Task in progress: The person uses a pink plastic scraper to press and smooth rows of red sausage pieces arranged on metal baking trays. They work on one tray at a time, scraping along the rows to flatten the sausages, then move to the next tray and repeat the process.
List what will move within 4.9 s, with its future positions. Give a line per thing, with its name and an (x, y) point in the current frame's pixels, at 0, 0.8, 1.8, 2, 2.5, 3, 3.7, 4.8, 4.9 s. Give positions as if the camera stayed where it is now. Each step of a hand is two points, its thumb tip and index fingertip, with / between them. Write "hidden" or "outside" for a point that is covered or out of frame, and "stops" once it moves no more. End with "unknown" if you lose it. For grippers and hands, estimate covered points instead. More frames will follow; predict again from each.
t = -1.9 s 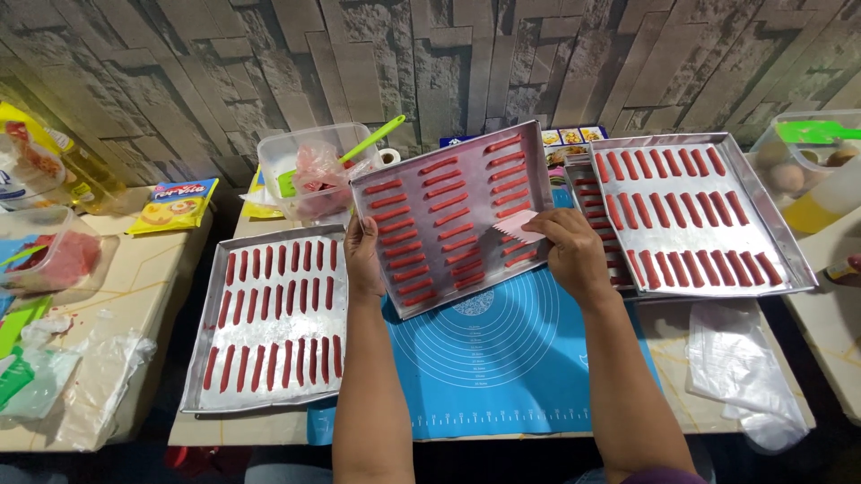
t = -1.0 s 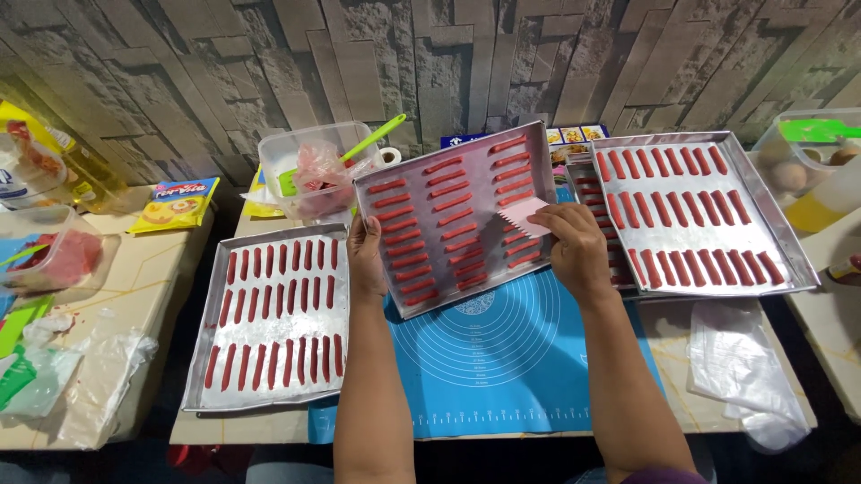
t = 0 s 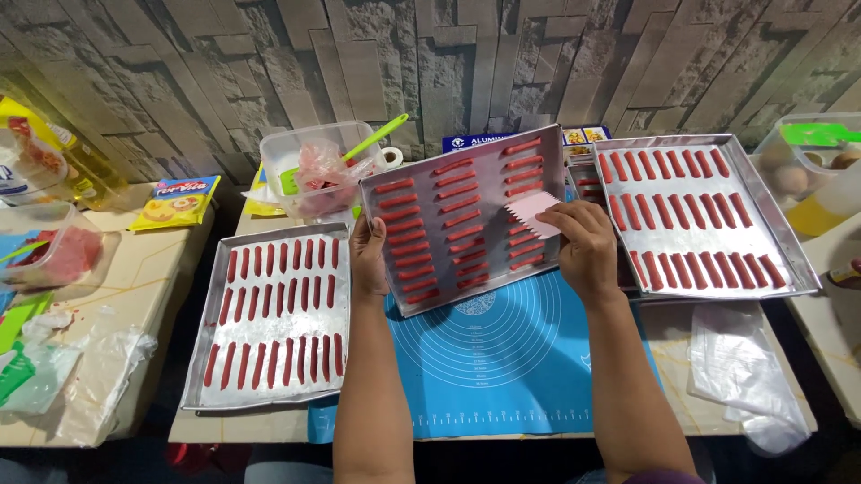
metal baking tray of red strips: (463, 221) (469, 222) (475, 224) (473, 225) (476, 225) (481, 225) (440, 212) (457, 207) (456, 207)
pink serrated plastic scraper: (535, 214) (550, 208) (554, 210) (562, 202) (561, 202) (566, 205) (559, 207) (497, 228) (508, 223)
left hand: (388, 218)/(385, 193) (385, 222)/(380, 195) (390, 224)/(382, 199) (387, 223)/(381, 198) (393, 225)/(386, 198) (383, 232)/(386, 206) (362, 215)/(351, 195) (374, 215)/(365, 192) (378, 217)/(366, 192)
right hand: (570, 217)/(539, 219) (581, 214)/(556, 213) (583, 216)/(557, 214) (590, 213)/(567, 209) (589, 209)/(565, 206) (594, 210)/(567, 210) (573, 208)/(572, 203) (500, 237)/(503, 230) (513, 231)/(521, 224)

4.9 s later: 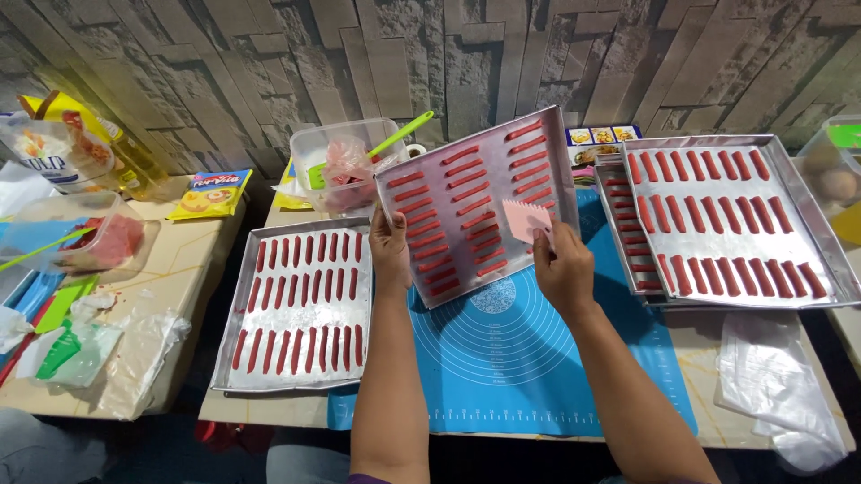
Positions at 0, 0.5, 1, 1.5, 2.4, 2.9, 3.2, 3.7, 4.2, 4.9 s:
metal baking tray of red strips: (476, 206) (437, 187) (468, 174) (487, 180) (525, 149) (554, 164) (645, 197) (675, 171) (753, 193) (733, 212)
pink serrated plastic scraper: (529, 223) (516, 304) stops
left hand: (399, 213)/(388, 189) (346, 216)/(359, 203) (357, 213)/(364, 212) (371, 209)/(399, 196) (428, 212)/(429, 195) (443, 212)/(448, 197) (506, 226)/(511, 209) (547, 201)/(549, 185) (635, 208)/(628, 198) (607, 223)/(583, 197)
right hand: (534, 232)/(542, 224) (515, 285)/(504, 270) (533, 235)/(523, 234) (542, 220)/(534, 212) (560, 215)/(551, 217) (512, 239)/(515, 230) (519, 237)/(523, 233) (525, 297)/(527, 289) (570, 334)/(559, 318) (564, 333)/(556, 316)

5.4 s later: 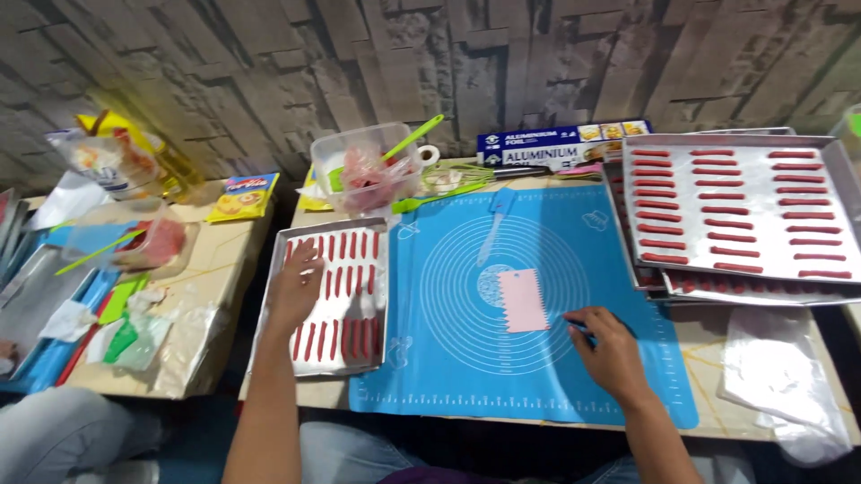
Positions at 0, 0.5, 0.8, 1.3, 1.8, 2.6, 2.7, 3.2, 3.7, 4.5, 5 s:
metal baking tray of red strips: (330, 297) (329, 299) (329, 304) (360, 281) (492, 224) (494, 228) (495, 227) (493, 225) (493, 224) (495, 226) (500, 226)
pink serrated plastic scraper: (522, 300) (522, 300) (521, 302) (532, 281) (566, 227) (530, 243) (529, 238) (516, 216) (497, 216) (469, 219) (455, 229)
left hand: (319, 262)/(313, 241) (275, 296)/(269, 296) (260, 303)/(259, 300) (279, 288)/(278, 277) (424, 220)/(421, 205) (427, 217)/(435, 208) (425, 218)/(432, 207) (428, 216)/(432, 208) (428, 217)/(432, 208) (430, 219)/(436, 208) (428, 218)/(447, 206)
right hand: (571, 329)/(565, 317) (529, 330)/(539, 277) (517, 335)/(515, 261) (534, 257)/(532, 255) (588, 230)/(594, 224) (543, 241)/(530, 238) (547, 231)/(531, 229) (534, 211)/(520, 204) (513, 210)/(499, 204) (484, 215)/(472, 213) (471, 224)/(461, 219)

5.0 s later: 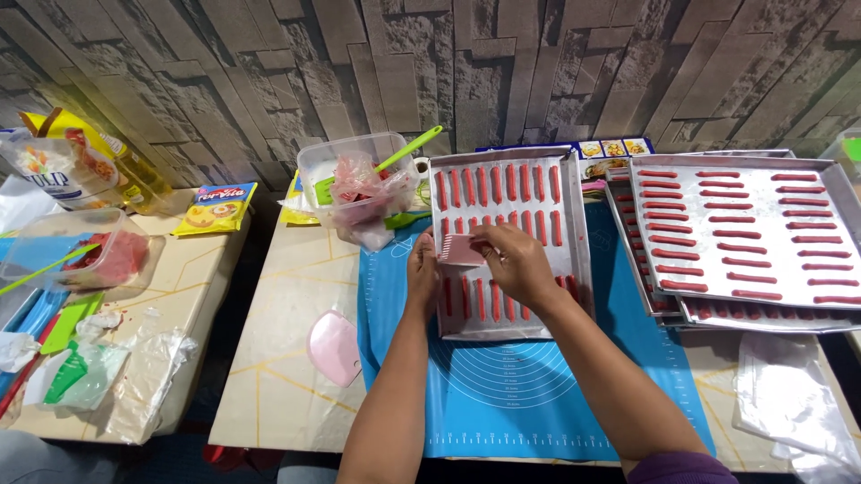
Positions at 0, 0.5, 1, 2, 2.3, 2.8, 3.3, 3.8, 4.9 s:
pink serrated plastic scraper: (463, 250) (461, 246) (531, 202) (540, 211) (516, 213) (488, 216) (471, 229) (501, 233) (504, 263)
right hand: (479, 244)/(470, 239) (478, 242)/(468, 235) (562, 202)/(544, 197) (579, 211)/(554, 203) (545, 217)/(524, 207) (514, 219)/(495, 220) (496, 230)/(478, 235) (507, 237)/(493, 236) (529, 263)/(507, 264)

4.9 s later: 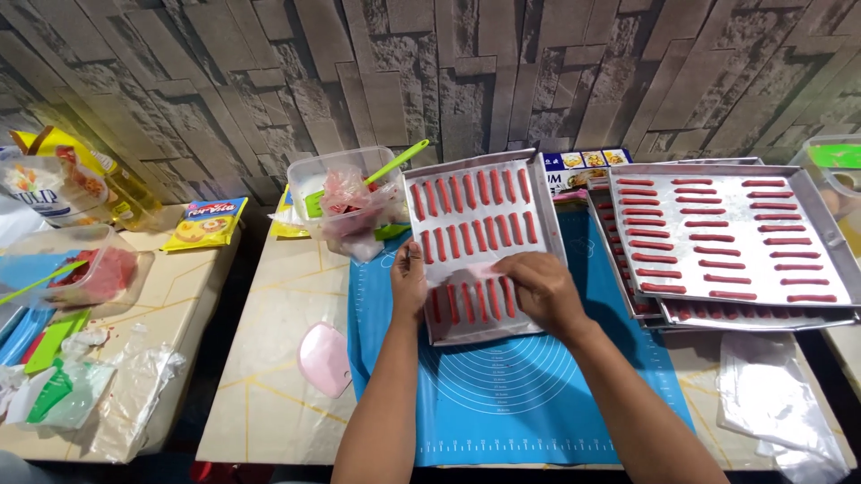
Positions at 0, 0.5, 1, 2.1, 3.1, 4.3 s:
metal baking tray of red strips: (484, 247) (477, 246) (470, 243) (462, 238) (462, 238) (474, 238)
pink serrated plastic scraper: (487, 272) (515, 270) (525, 263) (528, 286) (508, 300) (469, 309)
left hand: (414, 242)/(423, 235) (409, 239)/(414, 233) stops
right hand: (511, 271)/(490, 272) (527, 271)/(513, 262) (545, 267)/(526, 255) (548, 289)/(524, 269) (529, 299)/(506, 288) (485, 307)/(475, 307)

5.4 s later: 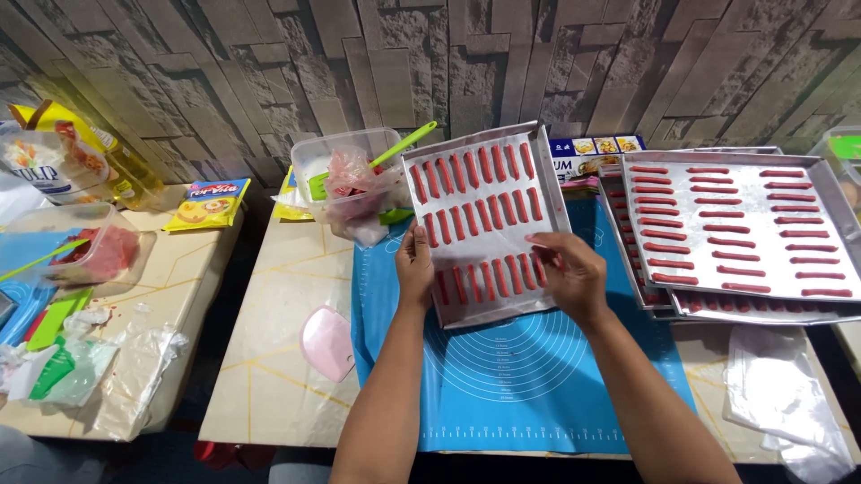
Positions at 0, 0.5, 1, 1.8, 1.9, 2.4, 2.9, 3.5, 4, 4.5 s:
metal baking tray of red strips: (486, 226) (500, 242) (499, 243) (505, 244) (505, 244) (513, 246) (518, 249) (521, 252) (527, 255) (523, 259)
pink serrated plastic scraper: (529, 246) (558, 219) (546, 190) (548, 187) (542, 193) (522, 198) (509, 199) (494, 206) (478, 214) (482, 210)
left hand: (420, 230)/(422, 214) (425, 231)/(430, 220) (426, 229)/(430, 218) (428, 233)/(434, 216) (427, 232)/(432, 217) (435, 234)/(441, 216) (439, 234)/(447, 217) (442, 234)/(450, 217) (449, 235)/(459, 217) (443, 237)/(456, 230)
right hand: (534, 253)/(525, 242) (582, 225)/(569, 221) (577, 187)/(554, 180) (579, 181)/(555, 177) (573, 184)/(550, 183) (551, 191)/(531, 191) (542, 192)/(523, 193) (520, 198)/(506, 201) (509, 206)/(492, 210) (509, 209)/(497, 204)

